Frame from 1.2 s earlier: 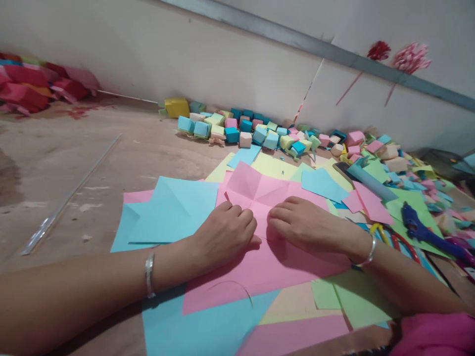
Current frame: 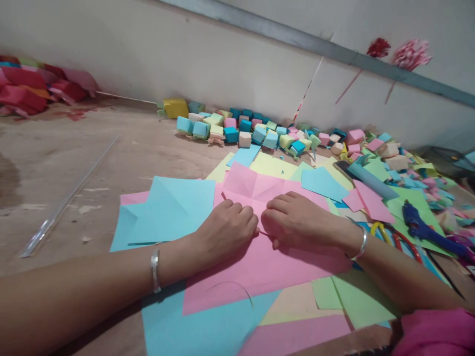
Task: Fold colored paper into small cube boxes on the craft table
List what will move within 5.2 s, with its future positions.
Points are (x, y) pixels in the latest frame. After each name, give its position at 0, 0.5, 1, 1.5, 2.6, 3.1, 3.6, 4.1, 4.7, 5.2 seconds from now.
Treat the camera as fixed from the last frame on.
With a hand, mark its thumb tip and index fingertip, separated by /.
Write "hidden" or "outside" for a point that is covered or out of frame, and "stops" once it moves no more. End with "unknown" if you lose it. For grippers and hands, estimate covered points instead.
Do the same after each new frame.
left hand: (252, 225)/(243, 231) (247, 242)/(241, 244) (239, 248)/(244, 251) (245, 250)/(246, 254) (250, 252)/(251, 246) (251, 252)/(252, 243) (268, 263)/(267, 235) (259, 265)/(256, 244) (253, 253)/(243, 254) (244, 235)/(253, 224)
right hand: (271, 239)/(274, 227) (273, 222)/(278, 227) (271, 214)/(276, 219) (269, 215)/(275, 222) (280, 218)/(280, 218) (271, 223)/(279, 226) (287, 221)/(290, 224) (277, 221)/(290, 222) (311, 196)/(299, 191) (283, 217)/(285, 227)

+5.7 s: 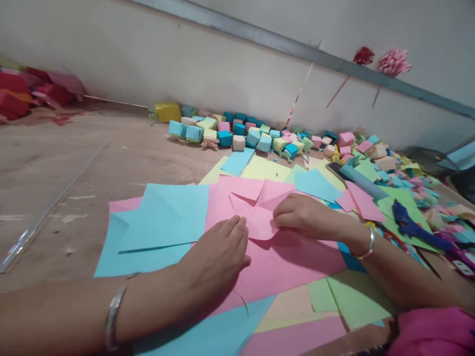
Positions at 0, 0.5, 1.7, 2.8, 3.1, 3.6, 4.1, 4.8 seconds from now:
folded pink paper: (254, 209) (252, 210) (252, 207) (253, 208) (253, 208) (245, 202) (254, 203) (252, 210)
left hand: (245, 254)/(247, 234) (244, 253)/(245, 238) (242, 251)/(252, 238) (250, 250)/(245, 248) (253, 253)/(251, 242) (243, 232)/(238, 238) (232, 219)/(237, 219) (236, 249)/(247, 246)
right hand: (280, 223)/(281, 231) (269, 216)/(278, 223) (268, 216)/(276, 221) (277, 225)/(288, 220) (282, 224)/(292, 219) (300, 202)/(275, 190) (278, 206)/(277, 214) (267, 216)/(275, 218)

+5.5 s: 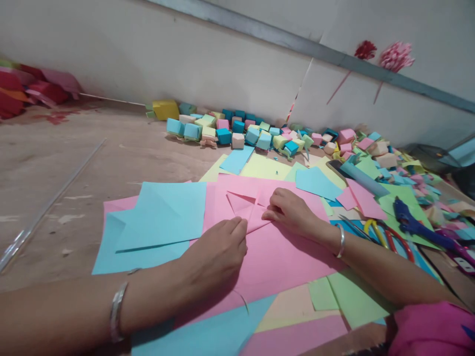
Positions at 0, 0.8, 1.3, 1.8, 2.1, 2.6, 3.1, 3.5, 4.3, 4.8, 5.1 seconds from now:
left hand: (241, 244)/(246, 246) (248, 242)/(243, 245) (248, 243)/(243, 245) (250, 241)/(246, 242) (249, 248)/(245, 242) (249, 247)/(247, 240) (252, 253)/(250, 239) (251, 253)/(252, 238) (251, 259)/(246, 244) (247, 252)/(250, 235) (240, 243)/(237, 251)
right hand: (262, 213)/(279, 215) (262, 214)/(278, 215) (262, 214)/(277, 215) (263, 214)/(278, 215) (265, 215)/(277, 214) (270, 220)/(281, 208) (275, 226)/(272, 229) (282, 242)/(284, 248) (274, 241)/(273, 244) (274, 241)/(273, 244) (278, 220)/(275, 228)

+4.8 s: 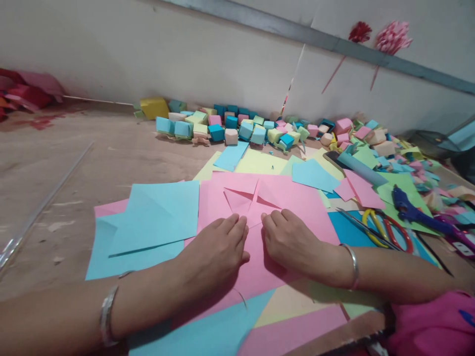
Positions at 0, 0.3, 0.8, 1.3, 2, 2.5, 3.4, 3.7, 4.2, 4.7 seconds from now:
folded pink paper: (252, 204) (246, 208) (243, 207) (244, 208) (247, 214) (246, 212) (246, 191) (247, 195) (248, 195) (252, 190)
left hand: (244, 249)/(247, 232) (236, 241)/(233, 249) (233, 234)/(233, 240) (229, 231)/(232, 240) (234, 215)/(235, 215) (235, 211)/(237, 198) (237, 195)/(229, 178) (243, 200)/(240, 194) (245, 205)/(238, 200) (244, 203)/(231, 183)
right hand: (272, 237)/(270, 240) (274, 216)/(271, 224) (270, 229)/(264, 232) (266, 226)/(263, 230) (261, 210)/(261, 215) (260, 209)/(260, 213) (261, 199)/(265, 193) (263, 199)/(265, 190) (260, 202)/(263, 195) (262, 200)/(262, 190)

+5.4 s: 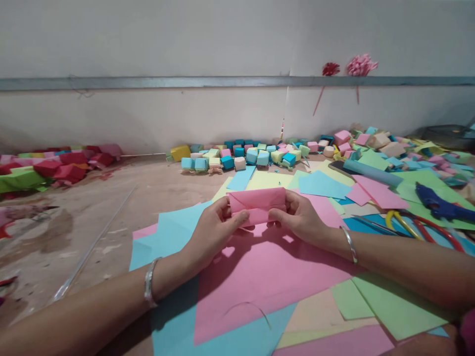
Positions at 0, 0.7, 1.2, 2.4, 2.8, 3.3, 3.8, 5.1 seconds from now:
folded pink paper: (257, 206) (260, 206) (263, 211) (261, 223) (250, 217) (245, 217) (250, 214) (254, 223)
left hand: (254, 212)/(250, 207) (239, 215)/(251, 210) (246, 224)/(259, 218) (257, 231)/(266, 231) (246, 223)/(258, 219) (248, 223)/(256, 223) (248, 224)/(257, 219) (249, 237)/(265, 227)
right hand: (269, 212)/(270, 205) (277, 211)/(268, 204) (275, 209)/(264, 209) (255, 231)/(255, 229) (254, 220)/(239, 209) (262, 216)/(246, 213) (255, 215)/(259, 214) (252, 225)/(256, 227)

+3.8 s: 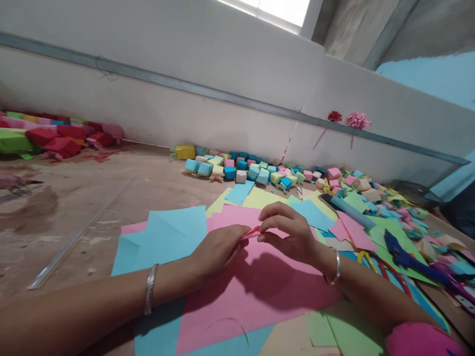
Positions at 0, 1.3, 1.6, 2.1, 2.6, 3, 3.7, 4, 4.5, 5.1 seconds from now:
folded pink paper: (252, 233) (255, 243) (258, 240) (253, 203) (233, 223) (243, 225) (255, 230) (257, 231) (257, 235) (258, 241)
left hand: (245, 241)/(254, 238) (245, 254)/(261, 248) (251, 248)/(258, 246) (247, 219)/(237, 202) (251, 236)/(251, 216) (251, 236)/(256, 223) (250, 240)/(261, 225) (252, 238)/(261, 228) (254, 240)/(262, 234) (256, 242)/(261, 251)
right hand: (259, 238)/(262, 237) (257, 247)/(259, 249) (266, 233)/(263, 238) (275, 220)/(277, 235) (245, 250)/(243, 250) (272, 232)/(268, 235) (275, 227)/(269, 235) (278, 232)/(276, 239) (272, 232)/(278, 243) (265, 231)/(260, 222)

